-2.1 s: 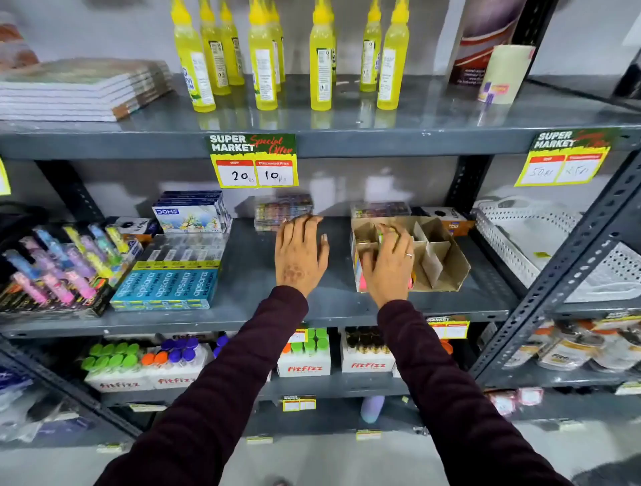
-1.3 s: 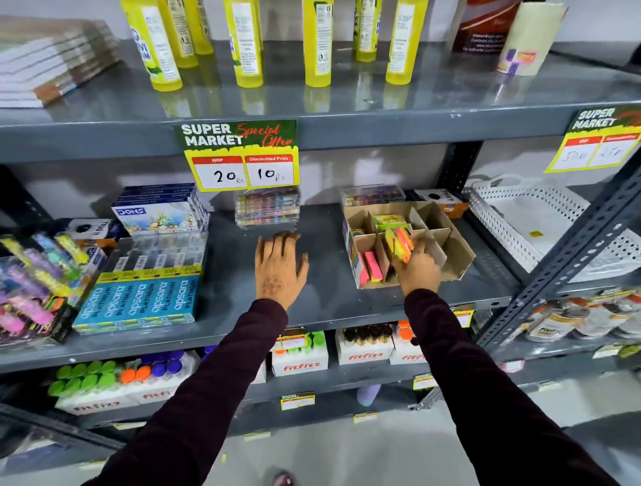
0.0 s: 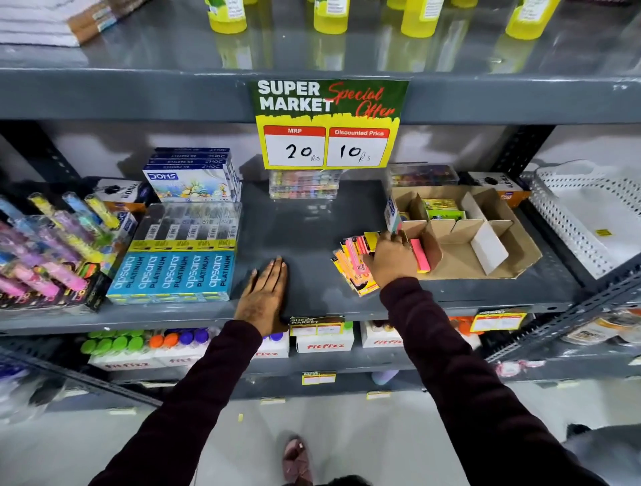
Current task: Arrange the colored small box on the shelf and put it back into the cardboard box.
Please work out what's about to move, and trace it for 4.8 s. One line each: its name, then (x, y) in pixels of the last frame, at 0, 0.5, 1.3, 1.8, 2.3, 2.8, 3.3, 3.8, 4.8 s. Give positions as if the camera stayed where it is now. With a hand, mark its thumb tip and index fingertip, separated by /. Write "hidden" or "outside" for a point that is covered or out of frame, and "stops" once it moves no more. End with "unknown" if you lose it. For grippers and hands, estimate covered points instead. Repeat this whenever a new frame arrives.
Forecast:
pink small box: (357, 253) (337, 215) (344, 222) stops
pink small box: hidden hidden hidden hidden hidden hidden hidden (354, 260) (349, 200)
yellow small box: hidden (353, 249) (354, 249) (355, 249) (285, 222) (292, 228) stops
orange small box: hidden (353, 269) (353, 269) (353, 269) (352, 264) (351, 260) (348, 258) (304, 270) (309, 272)
right hand: (366, 255)/(388, 236) (348, 207)/(356, 202) (343, 260)/(363, 241) (360, 258)/(365, 236) (300, 224)/(290, 218) (363, 265)/(351, 236) (357, 246)/(356, 230) (316, 285)/(313, 276) (361, 202)/(356, 199)

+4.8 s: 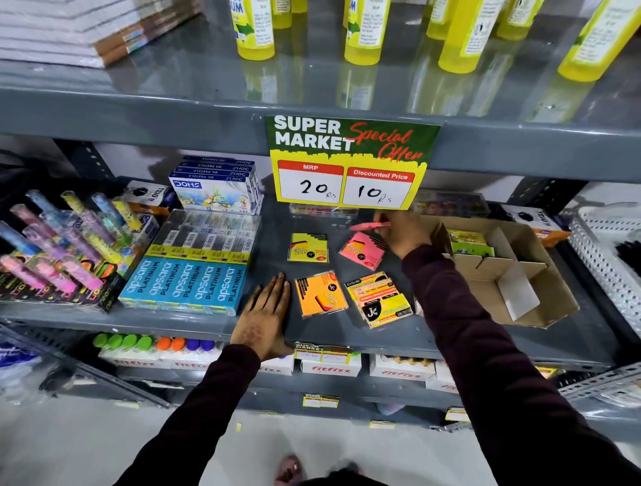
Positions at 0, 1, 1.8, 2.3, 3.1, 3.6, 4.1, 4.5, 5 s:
pink small box: (369, 226) (357, 247) (368, 254) stops
yellow small box: (385, 307) (385, 307) (385, 307) (385, 307) (341, 251) (305, 244) stops
orange small box: (371, 287) (371, 287) (333, 270) (317, 292) (315, 294) (315, 294) (318, 293) (327, 295) (472, 267)
left hand: (293, 361)/(283, 288) (296, 353)/(283, 284) (297, 351)/(284, 287) (293, 358)/(282, 288) (299, 349)/(284, 285) (299, 346)/(285, 283) (298, 350)/(284, 287) (292, 357)/(284, 290) (286, 357)/(283, 291)
right hand: (382, 229)/(377, 225) (363, 273)/(365, 249) (341, 265)/(331, 256) (340, 292)/(332, 274) (357, 242)/(349, 233) (324, 261)/(310, 255) (339, 312)/(326, 265) (337, 318)/(341, 268) (451, 277)/(483, 298)

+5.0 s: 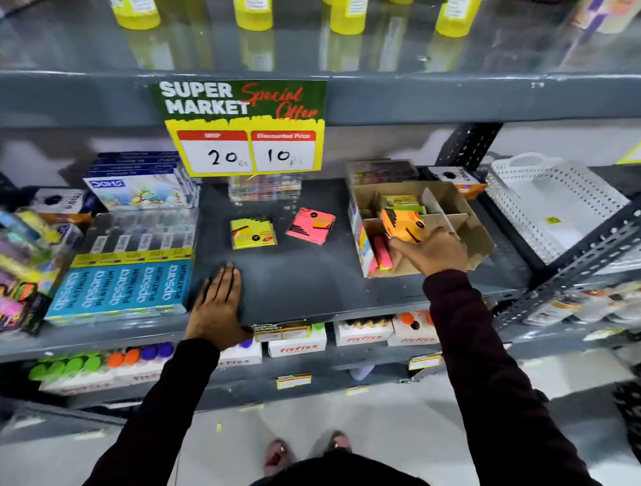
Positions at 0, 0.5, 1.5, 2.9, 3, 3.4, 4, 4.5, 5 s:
pink small box: (311, 225) (311, 225) (304, 224) (413, 240) (412, 238) (416, 248) (416, 248) (416, 248) hidden
yellow small box: (252, 233) (252, 233) (252, 233) (252, 233) (252, 233) (252, 233) (257, 236) (347, 223) (412, 242)
orange small box: (403, 224) (416, 245) (414, 252) hidden hidden hidden hidden hidden hidden
left hand: (247, 343)/(234, 280) (248, 340)/(235, 274) (255, 338)/(234, 278) (258, 345)/(234, 275) (257, 345)/(234, 277) (252, 349)/(233, 278) (256, 330)/(234, 274) (252, 342)/(235, 277) (251, 344)/(234, 278)
right hand: (386, 236)/(417, 251) (405, 247)/(435, 254) (308, 245)/(321, 215) (411, 250)/(436, 248) (411, 245)/(438, 239) (279, 246)/(296, 229) (265, 255)/(270, 215) (333, 241)/(366, 232) (411, 242)/(444, 250)

